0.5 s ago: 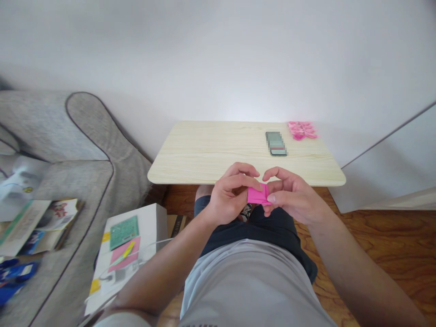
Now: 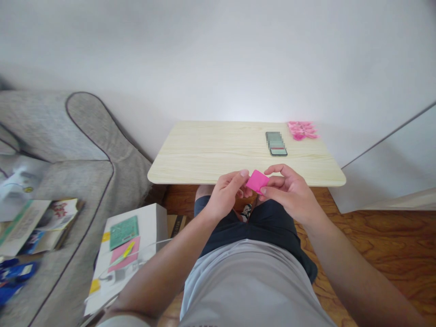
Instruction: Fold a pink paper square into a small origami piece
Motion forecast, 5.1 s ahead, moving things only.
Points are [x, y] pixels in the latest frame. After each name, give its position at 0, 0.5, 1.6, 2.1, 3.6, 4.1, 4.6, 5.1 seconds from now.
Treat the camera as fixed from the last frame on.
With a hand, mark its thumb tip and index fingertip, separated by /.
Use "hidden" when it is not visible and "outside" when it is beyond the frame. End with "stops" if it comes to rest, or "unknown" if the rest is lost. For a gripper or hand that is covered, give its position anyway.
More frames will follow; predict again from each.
pink origami paper: [257, 182] [255, 178] [246, 166] [247, 173] stops
left hand: [250, 172]/[253, 188] [259, 179]/[253, 191] [243, 165]/[244, 158] [244, 178]/[246, 173] [243, 178]/[247, 177] [243, 174]/[248, 173] [244, 172]/[248, 169] [241, 174]/[247, 174]
right hand: [260, 190]/[266, 175] [257, 187]/[260, 173] [250, 164]/[252, 173] [252, 179]/[248, 172] [254, 184]/[248, 178] [254, 187]/[247, 178] [254, 188]/[247, 178] [254, 182]/[250, 170]

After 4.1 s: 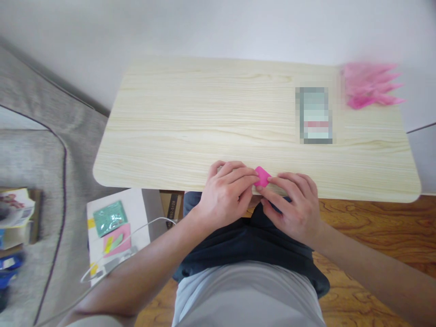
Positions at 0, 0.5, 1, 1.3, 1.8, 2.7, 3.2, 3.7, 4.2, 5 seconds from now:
pink origami paper: [262, 178] [262, 179] [261, 181] [261, 183] [262, 188] [262, 188] [260, 186] [261, 185] [261, 184] [260, 191]
left hand: [253, 184]/[262, 182] [255, 178]/[262, 171] [249, 182]/[260, 181] [258, 194]/[261, 185] [259, 198]/[260, 192] [258, 193]/[260, 191] [253, 186]/[253, 185] [256, 184]/[250, 189] [255, 181]/[251, 185] [248, 196]/[260, 187]
right hand: [268, 199]/[259, 189] [268, 201]/[259, 189] [270, 196]/[266, 180] [270, 192]/[265, 184] [270, 198]/[265, 194] [270, 196]/[266, 191] [270, 185]/[269, 184] [270, 181]/[273, 182] [272, 182]/[270, 181] [269, 197]/[263, 184]

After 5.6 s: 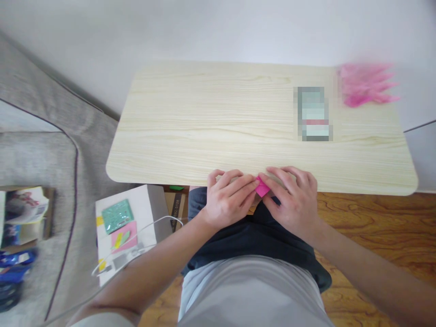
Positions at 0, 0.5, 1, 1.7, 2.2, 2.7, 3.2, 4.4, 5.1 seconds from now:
pink origami paper: [262, 187] [269, 183] [267, 180] [268, 177] [266, 175] [260, 155] [251, 100] stops
left hand: [253, 191]/[261, 185] [261, 186]/[264, 184] [262, 177]/[263, 175] [260, 180]/[267, 176] [263, 174]/[261, 177] [262, 143]/[258, 153] [253, 90]/[250, 98] [244, 100]/[247, 97] [242, 99]/[247, 98]
right hand: [266, 191]/[259, 176] [271, 186]/[268, 182] [273, 176]/[275, 171] [274, 177]/[275, 173] [275, 174]/[272, 171] [261, 150]/[260, 156] [249, 96]/[252, 105] [254, 102]/[256, 96] [252, 103]/[256, 103]

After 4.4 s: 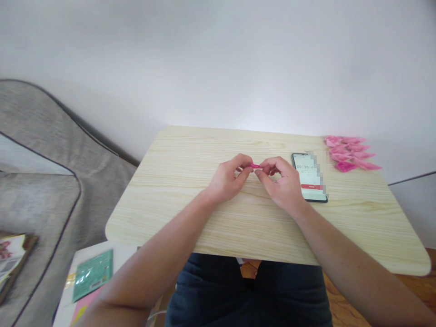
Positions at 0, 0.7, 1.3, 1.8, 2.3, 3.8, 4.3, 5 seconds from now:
left hand: [250, 169]/[253, 167] [249, 169]/[253, 168] [250, 169]/[254, 167] [251, 172]/[256, 171] [252, 173]/[254, 170] [254, 177]/[257, 172] [252, 178]/[254, 174] [253, 178]/[256, 175]
right hand: [260, 172]/[261, 168] [257, 173]/[261, 173] [256, 174]/[262, 171] [258, 175]/[263, 178] [257, 177]/[256, 175] [254, 180]/[258, 173] [254, 181]/[255, 174] [257, 175]/[258, 175]

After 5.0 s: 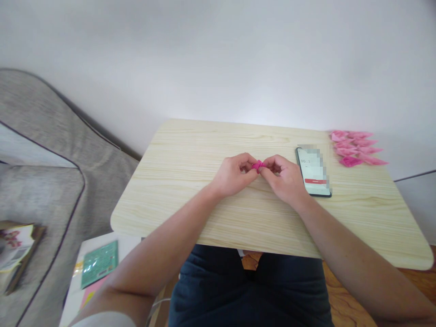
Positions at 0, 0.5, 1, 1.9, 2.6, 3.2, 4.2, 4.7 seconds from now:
left hand: [256, 171]/[259, 169] [262, 170]/[261, 164] [257, 175]/[262, 164] [260, 173]/[268, 166] [258, 168]/[263, 163] [258, 169]/[261, 165] [255, 168]/[261, 163] [257, 168]/[261, 161]

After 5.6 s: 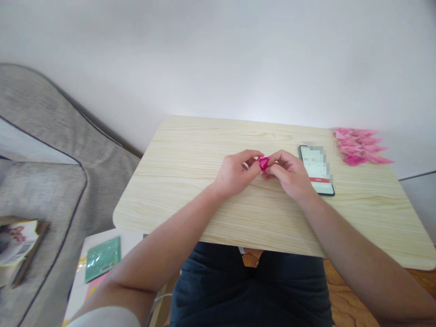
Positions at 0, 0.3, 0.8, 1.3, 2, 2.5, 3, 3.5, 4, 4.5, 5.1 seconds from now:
left hand: [261, 163]/[264, 156] [259, 163]/[264, 156] [260, 164]/[261, 159] [259, 165]/[259, 165] [263, 166]/[261, 157] [266, 168]/[263, 162] [261, 167]/[263, 162] [260, 163]/[263, 158] [262, 161]/[266, 155] [260, 159]/[269, 154] [266, 161]/[272, 162]
right hand: [265, 168]/[269, 167] [266, 168]/[271, 166] [265, 166]/[271, 162] [268, 161]/[271, 159] [263, 165]/[268, 161] [265, 163]/[266, 158] [263, 164]/[266, 168] [263, 164]/[266, 161] [267, 161]/[266, 159] [268, 162]/[270, 153] [269, 157]/[268, 155]

